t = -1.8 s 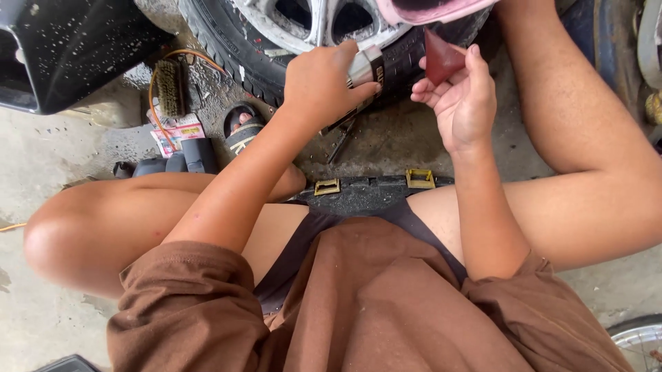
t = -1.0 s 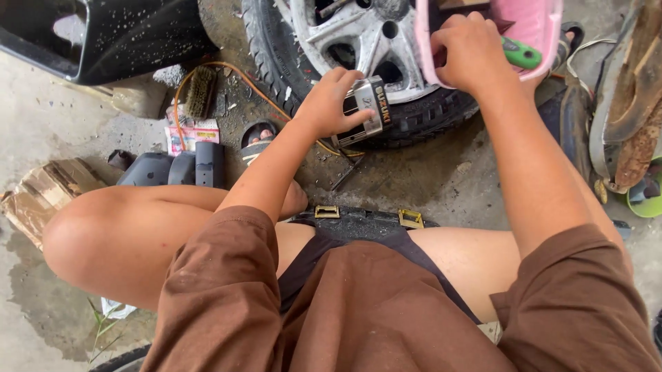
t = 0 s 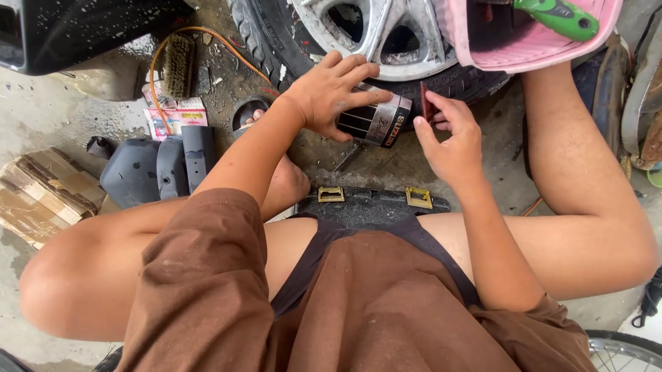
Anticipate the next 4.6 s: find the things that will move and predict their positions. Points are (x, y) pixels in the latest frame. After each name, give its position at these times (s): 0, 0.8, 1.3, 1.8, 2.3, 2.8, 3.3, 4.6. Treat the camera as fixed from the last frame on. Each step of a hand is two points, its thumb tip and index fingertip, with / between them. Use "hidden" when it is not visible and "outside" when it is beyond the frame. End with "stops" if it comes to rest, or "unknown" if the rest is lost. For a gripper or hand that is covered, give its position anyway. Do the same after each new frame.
folded red-brown sandpaper: (425, 102) (415, 113) (409, 102) (401, 121) (397, 119) (406, 98) (405, 101) (417, 108)
right hand: (419, 120)/(427, 95) (393, 137)/(406, 106) (409, 104)/(409, 90) (399, 113)/(399, 108) (404, 101)/(405, 96) (407, 95)/(406, 87) (410, 92)/(410, 85) (406, 128)/(421, 89)

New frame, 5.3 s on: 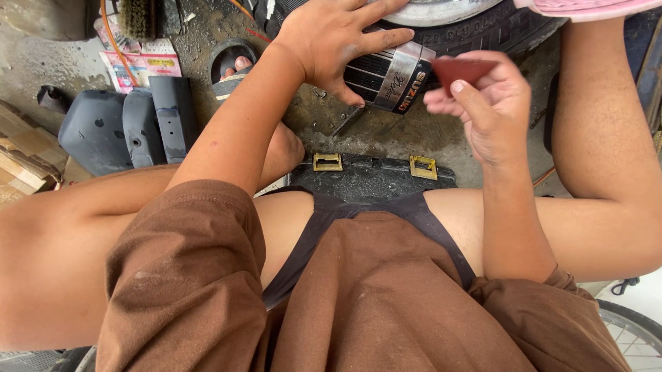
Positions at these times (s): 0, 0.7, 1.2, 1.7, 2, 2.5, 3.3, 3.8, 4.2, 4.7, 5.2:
black and chrome Suzuki emblem cover: (391, 76) (393, 76) (395, 75) (397, 78) (392, 79) (394, 75) (393, 77) (397, 72) (398, 77) (407, 79) (407, 77)
folded red-brown sandpaper: (458, 72) (432, 55) (431, 67) (417, 81) (424, 60) (424, 59) (432, 46) (478, 65) (446, 87) (463, 64) (463, 65)
right hand: (454, 79)/(461, 62) (413, 87)/(420, 68) (426, 94)/(425, 74) (416, 95)/(409, 81) (420, 95)/(417, 78) (413, 100)/(409, 91) (426, 83)/(421, 77) (472, 57)/(481, 51) (452, 86)/(450, 85) (451, 54)/(456, 64) (450, 53)/(459, 65)

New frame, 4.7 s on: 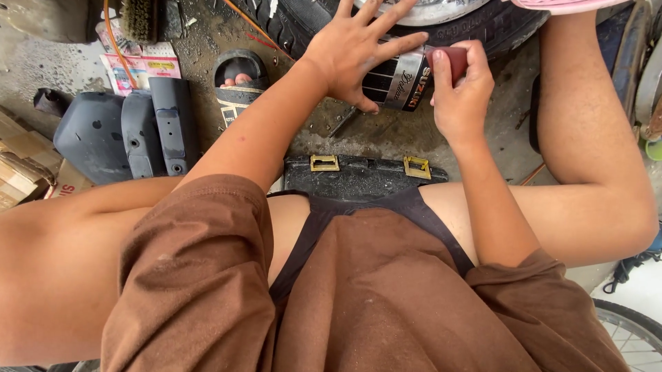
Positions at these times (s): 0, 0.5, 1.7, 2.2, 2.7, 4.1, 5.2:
folded red-brown sandpaper: (451, 63) (451, 64) (453, 67) (454, 73) (481, 67) (456, 62) (466, 60)
right hand: (439, 53)/(445, 63) (438, 53)/(447, 64) (438, 51)/(454, 69) (439, 56)/(454, 76) (484, 52)/(486, 62) (438, 47)/(455, 64) (466, 65)/(487, 57)

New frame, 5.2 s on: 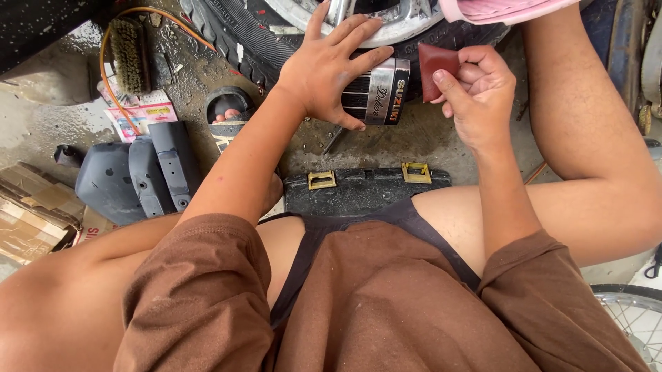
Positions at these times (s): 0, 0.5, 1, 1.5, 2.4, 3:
folded red-brown sandpaper: (435, 68) (420, 69) (428, 62) (419, 77) (431, 80) (425, 70)
right hand: (437, 74)/(456, 63) (434, 90)/(424, 69) (423, 71)/(439, 78) (411, 90)/(426, 74) (420, 76)/(418, 66) (415, 72)/(416, 55)

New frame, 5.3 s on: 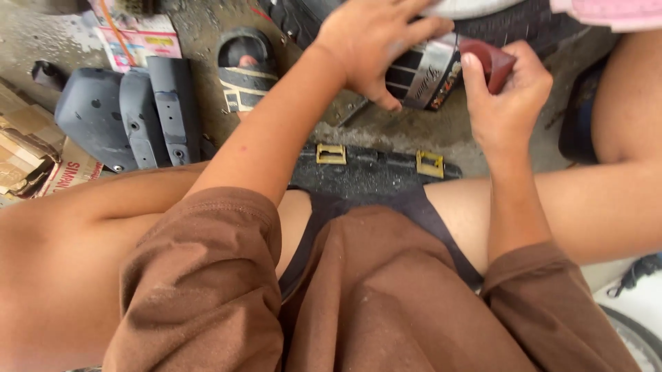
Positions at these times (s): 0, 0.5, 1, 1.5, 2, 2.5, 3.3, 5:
right hand: (472, 47)/(497, 78) (476, 56)/(493, 77) (470, 50)/(480, 75) (468, 53)/(484, 79) (477, 51)/(497, 83) (472, 54)/(487, 82) (470, 60)/(484, 85) (478, 61)/(492, 94)

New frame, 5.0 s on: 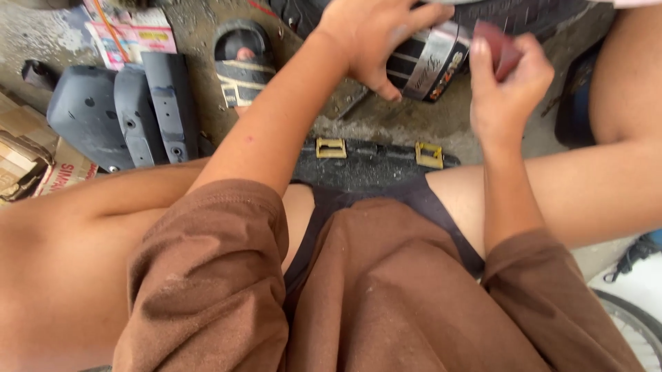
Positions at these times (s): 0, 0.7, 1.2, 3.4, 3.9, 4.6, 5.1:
folded red-brown sandpaper: (496, 50) (505, 58) (474, 70) (450, 90) (455, 84) (476, 54) (493, 80)
right hand: (480, 47)/(495, 80) (491, 58)/(500, 48) (469, 70)/(482, 49) (455, 66)/(458, 75) (454, 62)/(457, 72) (469, 38)/(470, 51) (528, 53)/(525, 62)

